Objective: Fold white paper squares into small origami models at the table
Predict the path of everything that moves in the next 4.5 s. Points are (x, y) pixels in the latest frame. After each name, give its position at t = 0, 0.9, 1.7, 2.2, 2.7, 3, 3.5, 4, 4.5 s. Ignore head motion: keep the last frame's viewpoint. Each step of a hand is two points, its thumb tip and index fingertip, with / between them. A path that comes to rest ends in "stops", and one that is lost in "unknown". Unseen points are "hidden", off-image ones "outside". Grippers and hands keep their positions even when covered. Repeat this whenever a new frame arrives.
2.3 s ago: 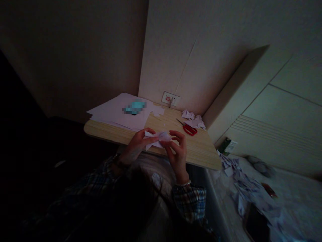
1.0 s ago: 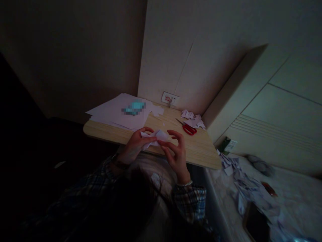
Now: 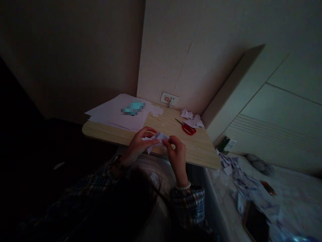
white folded origami paper: (156, 139) (157, 139) (159, 139) (164, 133) (156, 134) (158, 136) stops
left hand: (161, 140)/(155, 133) (160, 140)/(156, 133) (159, 139)/(156, 139) (156, 133)/(153, 128) (158, 135)/(156, 137) (161, 138)/(159, 138) (160, 137)/(157, 138) (149, 135)/(148, 127) (152, 145)/(154, 138)
right hand: (164, 139)/(165, 146) (160, 140)/(160, 145) (163, 138)/(163, 144) (174, 138)/(169, 136) (170, 140)/(165, 131) (163, 139)/(163, 142) (161, 139)/(162, 142) (171, 138)/(167, 134) (165, 144)/(159, 136)

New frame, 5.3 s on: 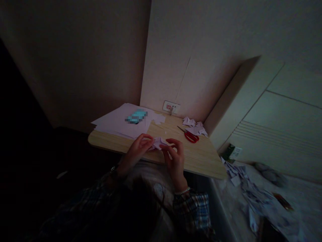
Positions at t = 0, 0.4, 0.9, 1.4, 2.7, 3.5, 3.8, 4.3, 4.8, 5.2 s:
left hand: (154, 140)/(151, 140) (156, 144)/(156, 143) (155, 149)/(158, 142) (155, 148)/(158, 143) (156, 150)/(156, 146) (156, 152)/(156, 148) (156, 151)/(156, 149) (157, 146)/(155, 145) (156, 148)/(152, 146) (155, 147)/(152, 146)
right hand: (164, 148)/(160, 148) (163, 151)/(160, 146) (164, 151)/(162, 145) (164, 151)/(165, 147) (162, 151)/(163, 149) (163, 151)/(162, 150) (163, 150)/(162, 150) (165, 148)/(166, 147) stops

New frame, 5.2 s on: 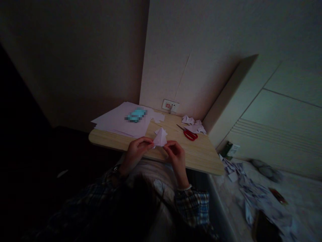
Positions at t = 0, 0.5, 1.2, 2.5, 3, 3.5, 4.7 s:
white folded origami paper: (160, 138) (161, 138) (161, 138) (159, 143) (162, 140) (162, 139) (166, 142)
left hand: (155, 145)/(152, 144) (155, 144)/(152, 145) (156, 145)/(151, 138) (159, 145)/(154, 147) (158, 147)/(154, 146) (160, 145)/(157, 143) (159, 146)/(160, 135)
right hand: (164, 147)/(166, 147) (164, 147)/(165, 147) (164, 146)/(170, 145) (158, 148)/(158, 149) (159, 147)/(161, 150) (160, 148)/(160, 148) (164, 149)/(169, 141)

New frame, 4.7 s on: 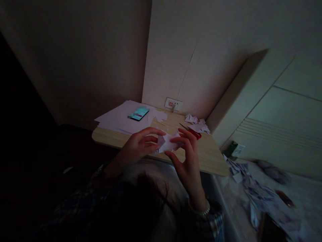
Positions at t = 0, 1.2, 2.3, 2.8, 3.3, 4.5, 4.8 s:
left hand: (161, 147)/(163, 135) (163, 152)/(168, 140) (164, 150)/(170, 141) (165, 151)/(170, 141) (161, 151)/(169, 140) stops
right hand: (167, 150)/(171, 142) (167, 150)/(168, 152) (167, 150)/(169, 151) (169, 149)/(172, 152) (166, 150)/(168, 151) (169, 149)/(173, 153) (167, 148)/(169, 148)

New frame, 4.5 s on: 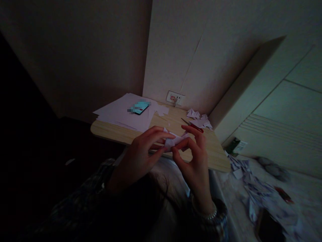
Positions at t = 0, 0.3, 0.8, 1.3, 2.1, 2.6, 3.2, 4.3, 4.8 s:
white folded origami paper: (172, 141) (170, 141) (169, 141) (168, 141) (168, 146) (170, 149) (170, 152) (173, 170) (174, 175)
left hand: (165, 146)/(175, 139) (167, 146)/(173, 137) (165, 146)/(172, 139) (164, 145)/(169, 130) (165, 148)/(168, 133) (164, 149)/(168, 134) (169, 148)/(169, 134) (170, 160)/(176, 150) (171, 161)/(177, 152)
right hand: (173, 147)/(178, 152) (172, 147)/(174, 146) (169, 146)/(171, 148) (172, 146)/(173, 139) (177, 148)/(171, 140) (177, 146)/(173, 141) (178, 148)/(169, 137) (182, 155)/(178, 161) (181, 152)/(182, 166)

